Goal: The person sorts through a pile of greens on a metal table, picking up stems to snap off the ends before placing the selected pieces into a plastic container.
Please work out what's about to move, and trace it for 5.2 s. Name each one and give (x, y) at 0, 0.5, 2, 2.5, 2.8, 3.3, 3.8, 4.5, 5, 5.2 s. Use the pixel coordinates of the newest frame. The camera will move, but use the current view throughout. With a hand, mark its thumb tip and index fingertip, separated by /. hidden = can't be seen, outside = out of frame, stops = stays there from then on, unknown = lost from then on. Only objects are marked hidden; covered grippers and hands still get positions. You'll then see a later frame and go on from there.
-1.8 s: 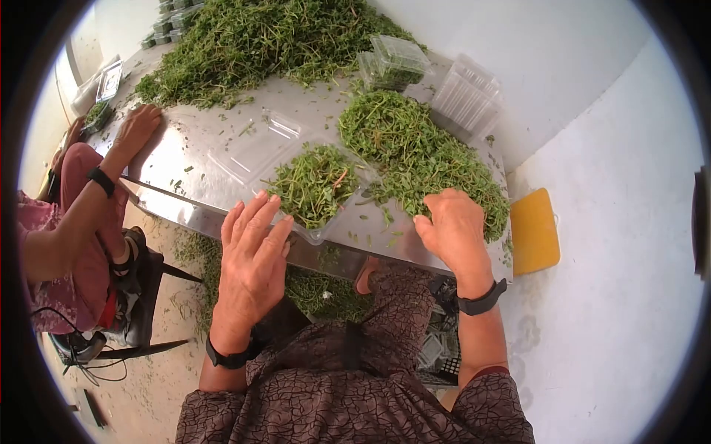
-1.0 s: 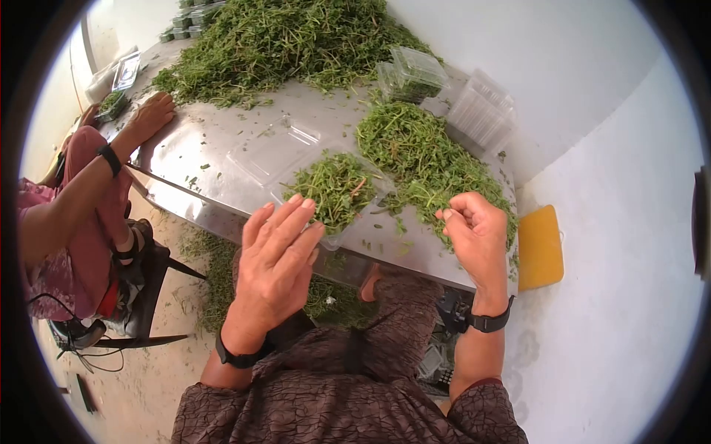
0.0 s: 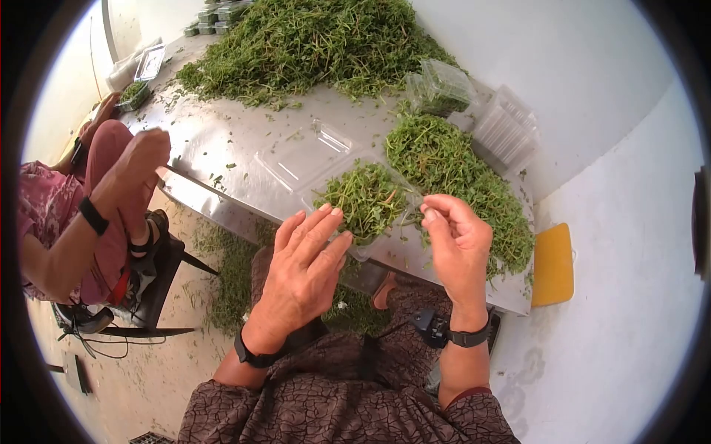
leafy green sprig: hidden hidden hidden (474, 164) (467, 163) (401, 182) hidden hidden hidden hidden
left hand: (332, 260)/(346, 237) (338, 262)/(360, 236) (330, 259)/(350, 235) (329, 258)/(348, 234) (330, 260)/(347, 234) (325, 259)/(343, 233) (335, 258)/(352, 226) (372, 240)/(385, 208) (359, 236)/(386, 201) (358, 243)/(379, 211)
right hand: (425, 214)/(424, 198) (387, 232)/(392, 209) (456, 176)/(467, 167) (483, 165)/(483, 169) (486, 172)/(483, 173) (419, 187)/(418, 185) (410, 234)/(416, 205) (404, 253)/(421, 220) (413, 247)/(430, 207) (401, 245)/(414, 199)

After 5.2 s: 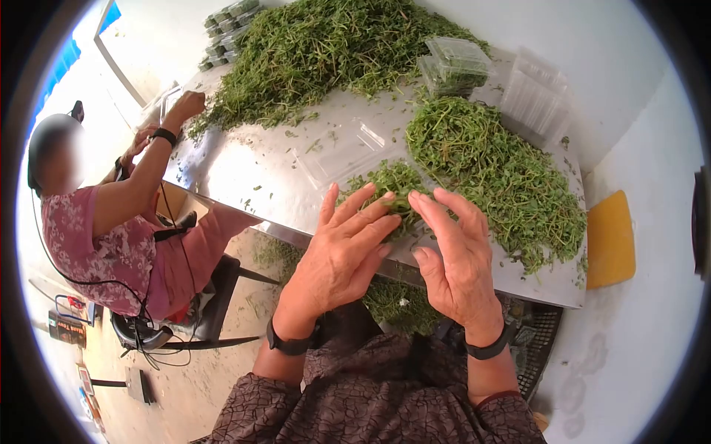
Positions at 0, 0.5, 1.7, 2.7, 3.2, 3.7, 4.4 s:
left hand: (377, 248)/(393, 213) (351, 251)/(361, 223) (388, 258)/(389, 221) (389, 265)/(384, 217) (393, 260)/(389, 219) (390, 270)/(386, 213) (398, 255)/(395, 210)
right hand: (417, 248)/(419, 198) (424, 252)/(414, 213) (398, 230)/(391, 182) (432, 245)/(435, 199) (420, 238)/(425, 197) (437, 246)/(445, 207) (439, 254)/(449, 217)

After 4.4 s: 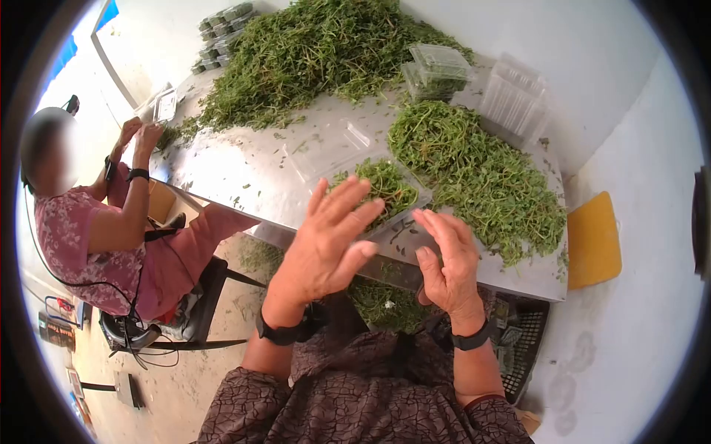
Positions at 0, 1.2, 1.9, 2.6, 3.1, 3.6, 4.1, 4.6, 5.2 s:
long leafy green stem: hidden hidden hidden (481, 138) (414, 197) (368, 240) (372, 281) (391, 298) (386, 294)
left hand: (378, 245)/(375, 204) (301, 260)/(304, 231) (344, 292)/(335, 294) (346, 295)/(341, 296) (326, 244)/(326, 194) (358, 266)/(363, 227) (367, 281)/(384, 272) (382, 311)/(392, 310) (370, 310)/(361, 311)
right hand: (418, 246)/(426, 210) (447, 208)/(452, 171) (451, 132)/(467, 127) (485, 139)/(481, 140) (417, 202)/(409, 196) (362, 281)/(355, 260) (383, 297)/(374, 274) (402, 309)/(397, 291) (385, 307)/(386, 304)

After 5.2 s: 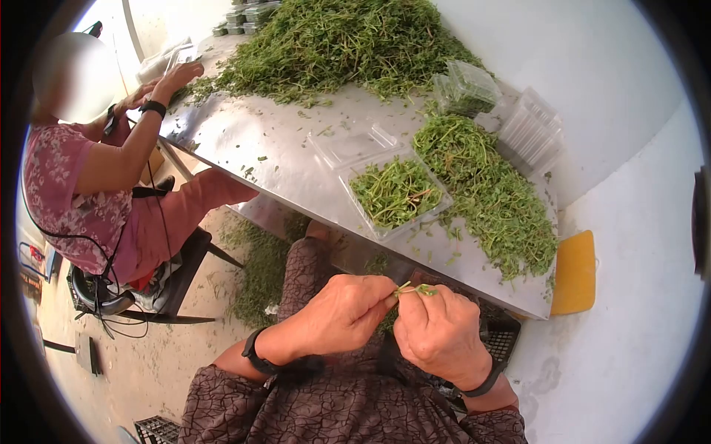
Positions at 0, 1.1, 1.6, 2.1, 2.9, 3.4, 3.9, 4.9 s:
long leafy green stem: (409, 290) (365, 253) (358, 251) (359, 243) (360, 242) (360, 242) (327, 157) hidden
left hand: (392, 305)/(381, 304) (353, 245)/(367, 262) (343, 252)/(354, 249) (343, 248)/(355, 246) (371, 304)/(372, 297) (349, 244)/(366, 236) (318, 163)/(335, 140) (330, 190)/(337, 160)
right hand: (405, 303)/(409, 300) (444, 168)/(432, 170) (438, 154)/(433, 144) (422, 182)/(416, 151) (401, 299)/(400, 288) (439, 210)/(434, 199) (444, 177)/(445, 170) (446, 210)/(445, 202)

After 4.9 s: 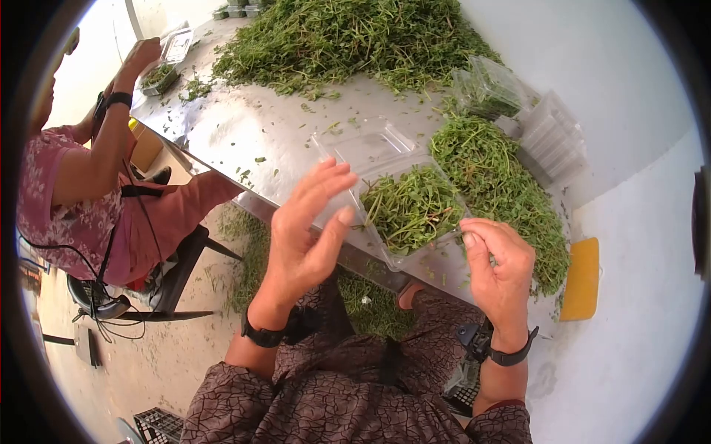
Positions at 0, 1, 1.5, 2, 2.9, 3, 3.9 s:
short green sprig: hidden hidden hidden hidden (554, 203) (562, 205) (449, 307)
left hand: (339, 207)/(348, 172) (345, 189)/(364, 175) (387, 217)/(381, 194) (323, 236)/(330, 223) (355, 296)/(356, 293) (364, 303)/(366, 302) (439, 301)/(455, 292)

